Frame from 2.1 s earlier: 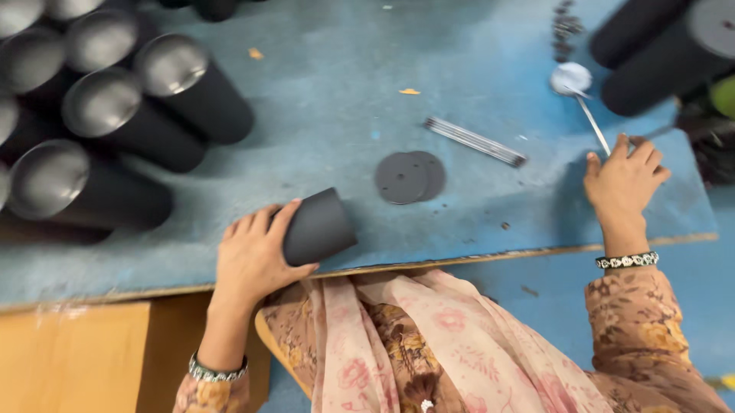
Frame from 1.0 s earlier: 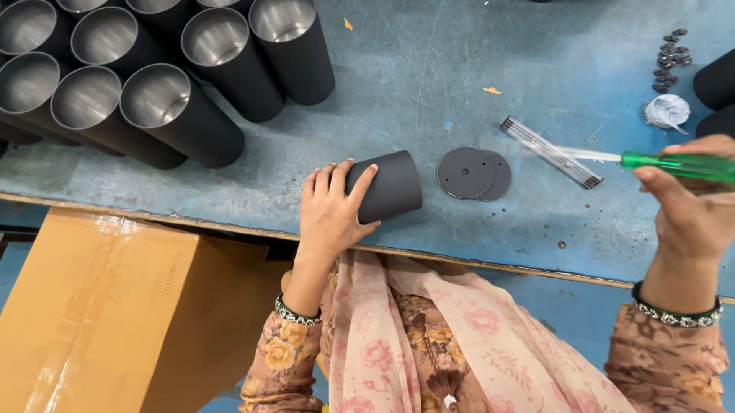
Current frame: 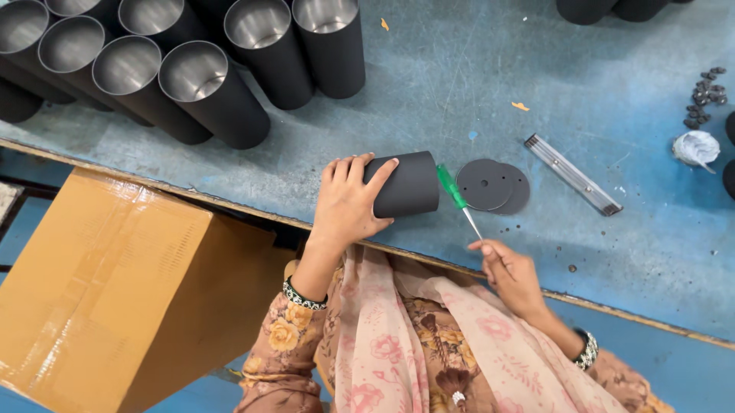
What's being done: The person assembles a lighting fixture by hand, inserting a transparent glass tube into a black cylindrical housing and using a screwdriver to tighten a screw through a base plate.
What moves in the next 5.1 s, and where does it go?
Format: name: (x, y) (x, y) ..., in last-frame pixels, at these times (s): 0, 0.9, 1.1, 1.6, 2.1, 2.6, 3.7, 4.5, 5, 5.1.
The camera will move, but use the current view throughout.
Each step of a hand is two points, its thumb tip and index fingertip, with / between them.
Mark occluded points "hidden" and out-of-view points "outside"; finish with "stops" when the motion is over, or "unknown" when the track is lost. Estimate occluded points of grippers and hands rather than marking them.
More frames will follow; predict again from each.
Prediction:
black cylindrical housing: (394, 186) (365, 133) (360, 124) (360, 124) (352, 136) (347, 122) (346, 124) (381, 180) (390, 179) (391, 177)
green-handled screwdriver: (462, 206) (427, 147) (425, 131) (441, 108) (430, 113) (404, 123) (423, 111) (502, 218) (510, 187) (508, 172)
left hand: (388, 218)/(395, 159) (378, 179)/(355, 115) (364, 172)/(347, 103) (357, 167)/(346, 101) (351, 167)/(334, 107) (347, 166)/(340, 101) (352, 168)/(331, 97) (380, 228)/(354, 153) (404, 222)/(378, 138) (408, 216)/(382, 135)
right hand: (499, 247)/(483, 244) (450, 181)/(439, 187) (438, 166)/(430, 170) (433, 154)/(423, 158) (437, 154)/(431, 159) (427, 153)/(419, 156) (425, 159)/(414, 159) (475, 238)/(460, 230) (497, 225)/(477, 222) (504, 215)/(485, 211)

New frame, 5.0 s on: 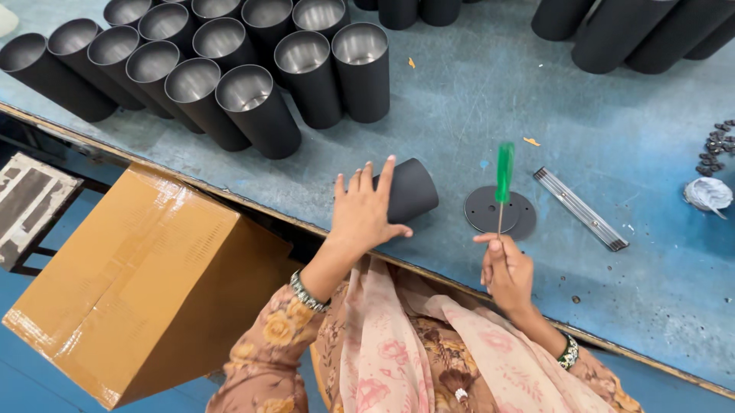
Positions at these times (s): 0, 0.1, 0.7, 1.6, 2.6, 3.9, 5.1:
black cylindrical housing: (396, 193) (398, 192) (416, 226) (403, 205) (413, 208) (428, 220) (435, 219)
green-handled screwdriver: (502, 203) (500, 190) (499, 135) stops
shiny bar with two pins: (580, 209) (580, 209) (580, 209) (580, 209) (481, 189) (426, 200) (438, 195)
round base plate with silver underside: hidden hidden (428, 226) (406, 198) (416, 200) (440, 211) (451, 207)
left hand: (407, 234)/(388, 156) (411, 229)/(392, 153) (416, 262)/(390, 192) (414, 243)/(370, 188) (437, 243)/(378, 194) (444, 260)/(393, 205) (446, 261)/(404, 198)
right hand: (493, 242)/(476, 240) (500, 233)/(484, 230) (535, 157)/(548, 142) (552, 167)/(569, 156) (478, 189)/(458, 169) (418, 193)/(414, 166) (436, 196)/(436, 165)

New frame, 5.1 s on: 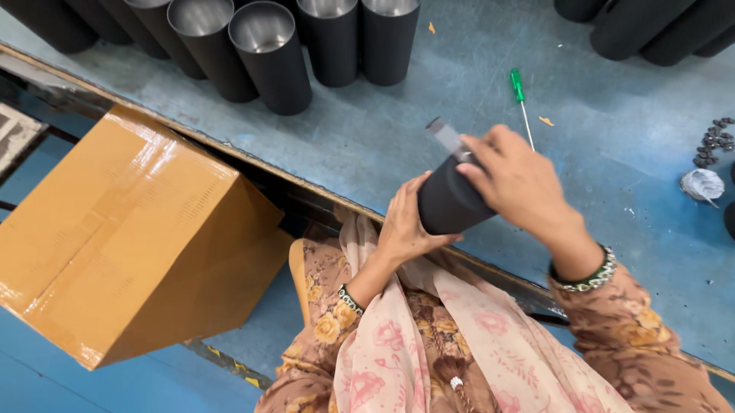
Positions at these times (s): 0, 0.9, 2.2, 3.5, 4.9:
black cylindrical housing: (455, 195) (461, 209) (416, 203) (420, 205) (418, 162)
shiny bar with two pins: (477, 166) (526, 201) (450, 216) (482, 201) (491, 146)
left hand: (459, 238)/(425, 170) (415, 213)/(410, 175) (371, 177)/(399, 172) (379, 238)/(363, 184) (354, 184)/(355, 146)
right hand: (466, 169)/(469, 137) (538, 176)/(500, 168) (455, 245)/(440, 200) (493, 175)/(456, 154) (514, 131)/(461, 105)

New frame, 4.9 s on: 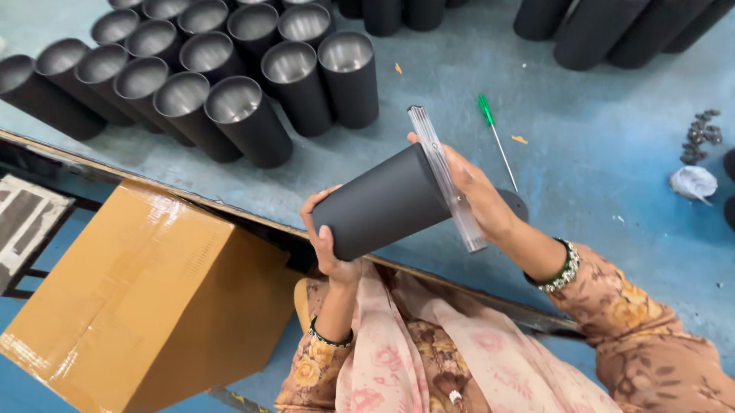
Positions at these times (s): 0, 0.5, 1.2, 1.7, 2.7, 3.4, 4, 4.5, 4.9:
black cylindrical housing: (381, 203) (411, 235) (406, 257) (400, 251) (399, 249) (399, 228) (412, 223) (416, 232) (429, 191)
shiny bar with two pins: (447, 179) (465, 216) (466, 237) (462, 231) (443, 261) (459, 206) (488, 215) (495, 205) (549, 187)
left hand: (325, 231)/(326, 195) (378, 266)/(357, 225) (387, 299)/(347, 242) (376, 289)/(345, 238) (371, 220)/(401, 222) (348, 241)/(349, 205) (362, 220)/(378, 203) (365, 234)/(375, 206) (398, 207)/(378, 179)
right hand: (456, 166)/(415, 145) (450, 168)/(434, 187) (434, 191)/(418, 212) (449, 184)/(432, 200) (425, 327)/(418, 306) (452, 202)/(434, 175) (479, 217)/(475, 196) (492, 197)/(478, 177) (558, 169)/(539, 158)

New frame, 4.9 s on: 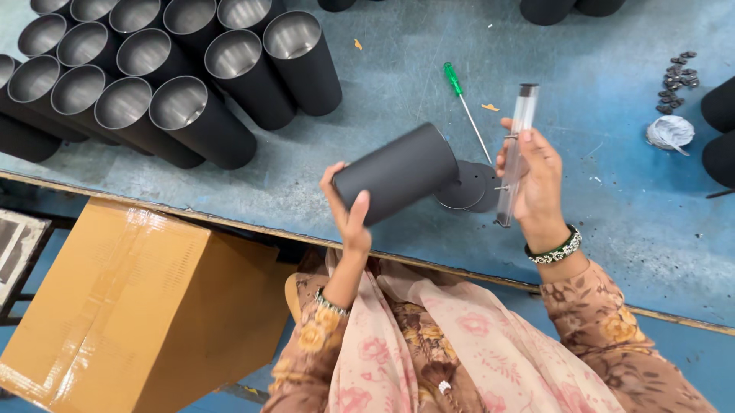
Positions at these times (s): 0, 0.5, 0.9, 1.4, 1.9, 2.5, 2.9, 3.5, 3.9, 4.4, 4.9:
black cylindrical housing: (394, 174) (382, 185) (367, 224) (362, 229) (381, 252) (363, 221) (389, 194) (474, 158) (582, 195) (558, 90) outside
shiny bar with two pins: (517, 155) (519, 167) (442, 191) (438, 203) (431, 221) (451, 201) (520, 152) (621, 206) (596, 231) (600, 75) outside
round base plate with silver underside: (431, 209) (427, 210) (423, 211) (420, 215) (427, 204) (435, 190) (442, 214) stops
left hand: (363, 196)/(339, 168) (346, 198)/(331, 172) (320, 254)/(310, 207) (316, 262)/(303, 214) (368, 303)/(339, 256) (315, 234)/(327, 210) (349, 202)/(341, 180) (464, 173)/(442, 121) (578, 236)/(632, 160) (381, 195)/(368, 175) (382, 201)/(361, 175)
right hand: (523, 136)/(504, 125) (528, 146)/(509, 134) (433, 175)/(424, 153) (427, 186)/(415, 165) (426, 198)/(403, 192) (441, 218)/(416, 217) (513, 164)/(513, 138) (603, 198)/(614, 169) (567, 249)/(598, 223) (555, 96)/(589, 93) (484, 10)/outside

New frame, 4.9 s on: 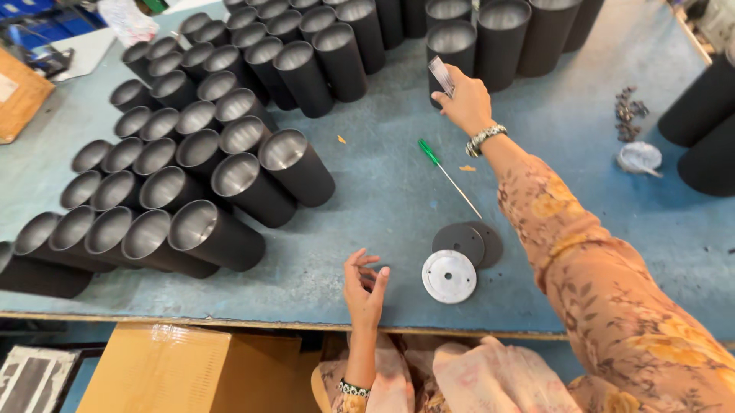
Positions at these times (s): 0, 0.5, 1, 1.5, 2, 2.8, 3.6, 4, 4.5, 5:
shiny bar with two pins: (446, 80) (534, 204) (530, 210) (538, 201) (543, 190) (452, 263) (429, 266) (452, 276) (452, 284) (459, 293)
round base plate with silver underside: (449, 276) (450, 259) (495, 240) (498, 246) stops
black cylindrical housing: (296, 168) (296, 168) (296, 168) (296, 168) (312, 171) (371, 296) (385, 309) (403, 320) (409, 329) (408, 323)
dark grey disc with holes: (458, 244) (458, 244) (497, 243) hidden hidden hidden hidden hidden hidden hidden
dark grey disc with holes: (480, 244) (480, 244) (501, 244) hidden hidden hidden hidden hidden hidden hidden
left hand: (389, 269)/(365, 249) (461, 287)/(446, 245) (510, 268)/(500, 229) (365, 162)/(343, 137) (343, 180)/(316, 140) (323, 336)/(322, 286) (338, 344)/(334, 292) (365, 360)/(343, 302) (404, 392)/(349, 321) (375, 372)/(340, 309)
right hand: (438, 95)/(447, 72) (552, 170)/(524, 172) (550, 171)/(525, 173) (551, 182)/(533, 175) (556, 177)/(531, 167) (447, 259)/(431, 252) (431, 282)/(421, 256) (455, 286)/(429, 254) (457, 261)/(419, 253) (459, 271)/(424, 267)

